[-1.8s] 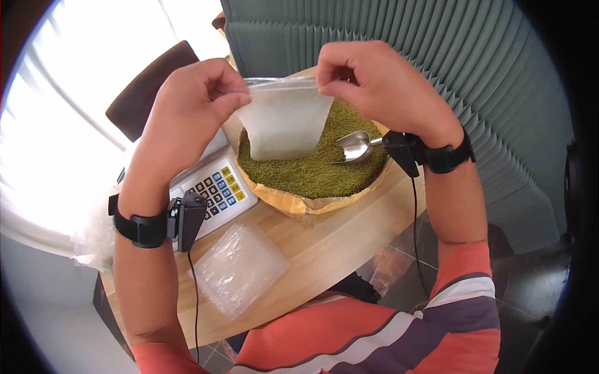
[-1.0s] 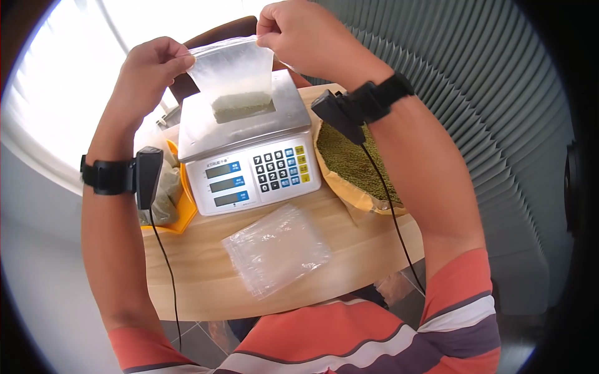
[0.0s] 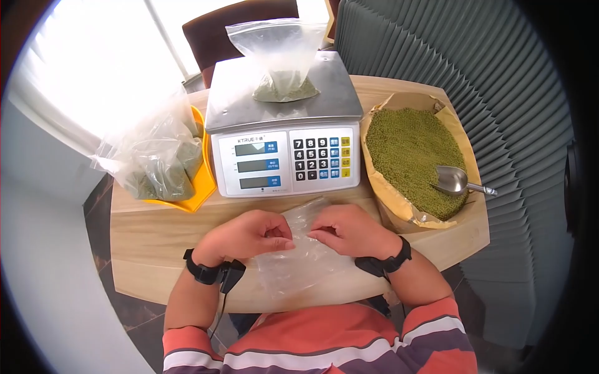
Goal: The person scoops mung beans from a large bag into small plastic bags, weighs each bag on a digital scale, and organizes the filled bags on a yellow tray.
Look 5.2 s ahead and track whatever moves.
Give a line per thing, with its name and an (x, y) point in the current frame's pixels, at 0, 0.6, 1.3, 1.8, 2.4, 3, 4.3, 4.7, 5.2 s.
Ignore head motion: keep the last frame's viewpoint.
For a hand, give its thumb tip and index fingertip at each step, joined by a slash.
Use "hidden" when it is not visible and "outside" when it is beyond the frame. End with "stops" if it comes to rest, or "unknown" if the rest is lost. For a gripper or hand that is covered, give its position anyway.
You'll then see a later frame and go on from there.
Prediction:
clear zip bag of mung beans: (280, 64) (280, 64) (280, 64) (280, 64) (181, 58) (159, 119) (181, 117) stops
left hand: (290, 248)/(286, 244) (289, 231)/(283, 235) (289, 246)/(286, 241) (290, 32)/(278, 4) (180, 9)/(177, 18) (130, 110)/(130, 120) (128, 89)/(127, 92) (255, 253)/(265, 242) (255, 264)/(268, 253)
right hand: (314, 236)/(317, 233) (316, 227)/(318, 223) (319, 224)/(321, 221) (322, 227)/(324, 224) (322, 226)/(323, 223) (322, 225)/(324, 223) (321, 225)/(323, 223) stops

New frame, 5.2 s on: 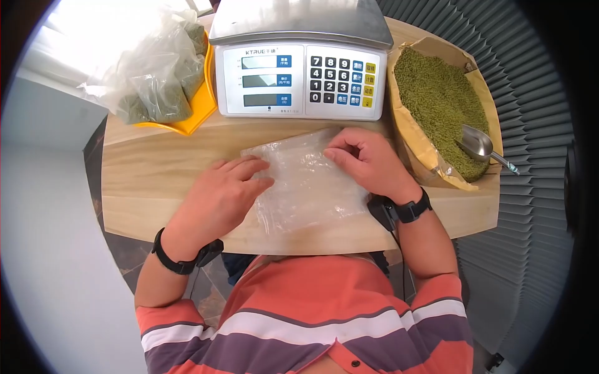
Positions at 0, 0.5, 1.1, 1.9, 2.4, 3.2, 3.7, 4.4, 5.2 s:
clear zip bag for mung beans: (304, 182) (304, 182) (332, 189) (451, 61) (442, 38) (455, 67) (461, 79) (453, 92) (449, 90)
metal scoop: (479, 145) (479, 145) (479, 145) (477, 144) (462, 118) (483, 134) (496, 135) (502, 121) (458, 139)
left hand: (252, 195)/(268, 183) (264, 188)/(272, 182) (243, 187)/(261, 176) (443, 71)/(456, 65) (450, 53)/(448, 24) (453, 85)/(454, 71) (471, 116)/(473, 97) (457, 100)/(457, 85) (451, 81)/(446, 65)
right hand: (330, 155)/(331, 154) (334, 150)/(335, 153) (380, 146)/(378, 142) (496, 165)/(498, 164) (486, 135)/(485, 126) (499, 161)/(502, 162) (514, 165)/(513, 166) (526, 150)/(527, 147) (481, 159)/(482, 154)

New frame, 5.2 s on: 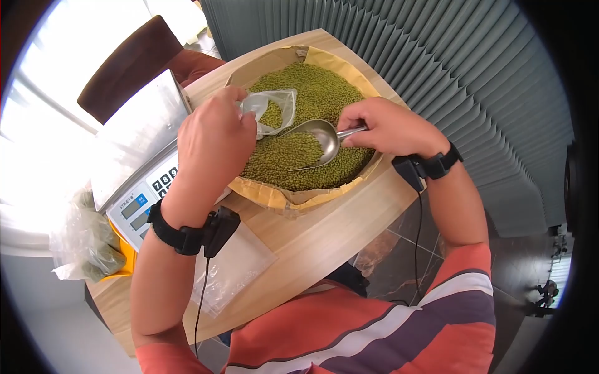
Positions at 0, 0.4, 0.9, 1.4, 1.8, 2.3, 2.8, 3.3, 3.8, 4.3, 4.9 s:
clear zip bag for mung beans: (269, 111) (276, 115) (268, 109) (277, 116) (270, 117) (277, 108) (294, 106) (213, 72) (103, 114) (105, 123) (105, 123)
metal scoop: (314, 143) (347, 129) (311, 108) (357, 122) stops
left hand: (246, 115)/(237, 102) (253, 112)/(242, 116) (249, 111)/(239, 109) (244, 112)/(235, 110) (246, 111)/(237, 110) (223, 67)/(212, 71) (254, 113)/(237, 104) (130, 47)/(132, 48) (56, 122)/(59, 120) (124, 238)/(129, 240) (196, 259)/(194, 259)
right hand: (347, 144)/(346, 137) (387, 138)/(387, 131) (358, 111)/(361, 102) (389, 125)/(388, 113) (317, 112)/(304, 108) (329, 61)/(331, 56) (328, 64)/(313, 50) outside (89, 70)/(91, 65) (149, 216)/(149, 208) (204, 248)/(204, 244)

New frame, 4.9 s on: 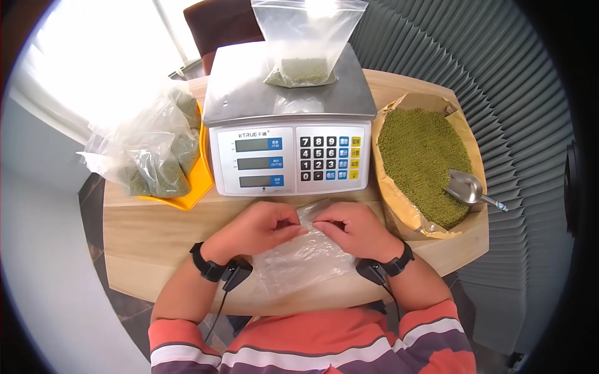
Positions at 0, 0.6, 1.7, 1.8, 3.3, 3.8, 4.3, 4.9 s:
clear zip bag for mung beans: (304, 45) (304, 45) (304, 45) (304, 45) (132, 125) (139, 129) (135, 136) (146, 138)
left hand: (302, 235)/(295, 233) (300, 232)/(292, 229) (301, 233)/(294, 230) (302, 239)/(297, 236) (96, 83)/(97, 91) (107, 103)/(106, 105) (98, 119)/(98, 118) (92, 108)/(89, 82)

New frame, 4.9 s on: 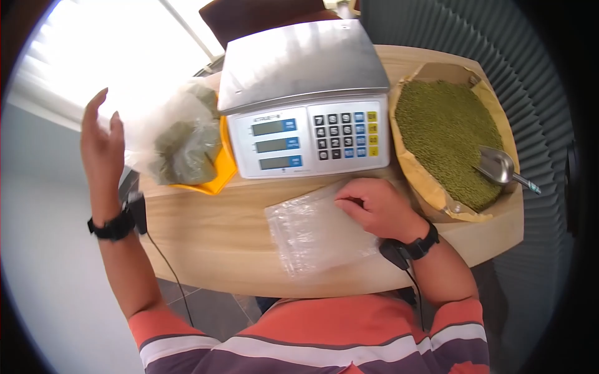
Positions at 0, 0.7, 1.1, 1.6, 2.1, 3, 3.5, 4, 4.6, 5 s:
clear zip bag for mung beans: hidden (326, 233) (326, 233) (340, 185) (468, 148) (453, 129) (472, 133) (478, 131) (447, 122) (445, 123)
metal scoop: (500, 167) (500, 167) (500, 167) (500, 167) (500, 167) (500, 167) (500, 167) (500, 167) (496, 166) (505, 148)
left hand: (114, 113)/(108, 92) (292, 221)/(281, 209) (291, 228)/(281, 225) (225, 234)/(228, 220) (415, 180)/(404, 160) (443, 163)/(439, 158) (453, 151)/(445, 147) (465, 132)/(462, 134) (441, 147)/(437, 146) (440, 149)/(434, 148)
right hand: (342, 205)/(342, 202) (340, 206)/(340, 203) (342, 206)/(342, 205) (387, 190)/(361, 200) (487, 169)/(487, 129) (468, 162)/(478, 114) (482, 161)/(493, 120) (485, 163)/(509, 125) (523, 182)/(524, 175) (535, 159)/(533, 155)

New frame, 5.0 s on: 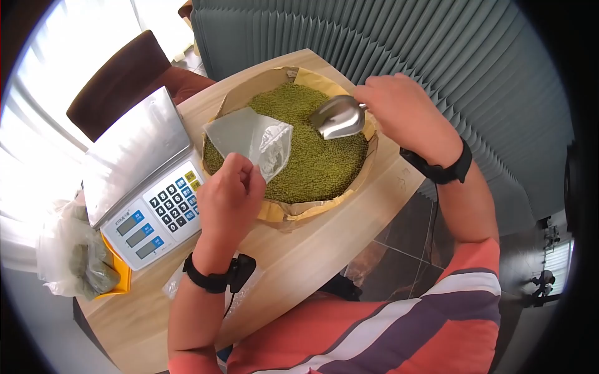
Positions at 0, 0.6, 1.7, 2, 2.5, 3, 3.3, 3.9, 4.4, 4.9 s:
clear zip bag for mung beans: (251, 142) (252, 143) (267, 122) (265, 122) (260, 127) (271, 131) (270, 131) (262, 129) (268, 133) (276, 132)
metal scoop: (340, 117) (349, 150) (335, 126) (325, 123) (315, 118) (294, 174) (292, 175) (318, 128) (341, 125) (347, 150)
left hand: (254, 170)/(246, 173) (252, 172)/(246, 176) (270, 140)/(260, 146) (283, 144)/(275, 146) (264, 135)/(260, 141) (260, 136)/(256, 139) (257, 136)/(254, 138) (262, 138)/(258, 141) (260, 140)/(257, 142) (260, 136)/(256, 135)
right hand: (374, 105)/(370, 104) (373, 134)/(366, 127) (372, 131)/(371, 125) (365, 126)/(366, 121) (360, 113)/(357, 106) (324, 167)/(321, 158) (323, 171)/(322, 162) (356, 134)/(357, 129) (377, 124)/(378, 119) (355, 137)/(343, 126)

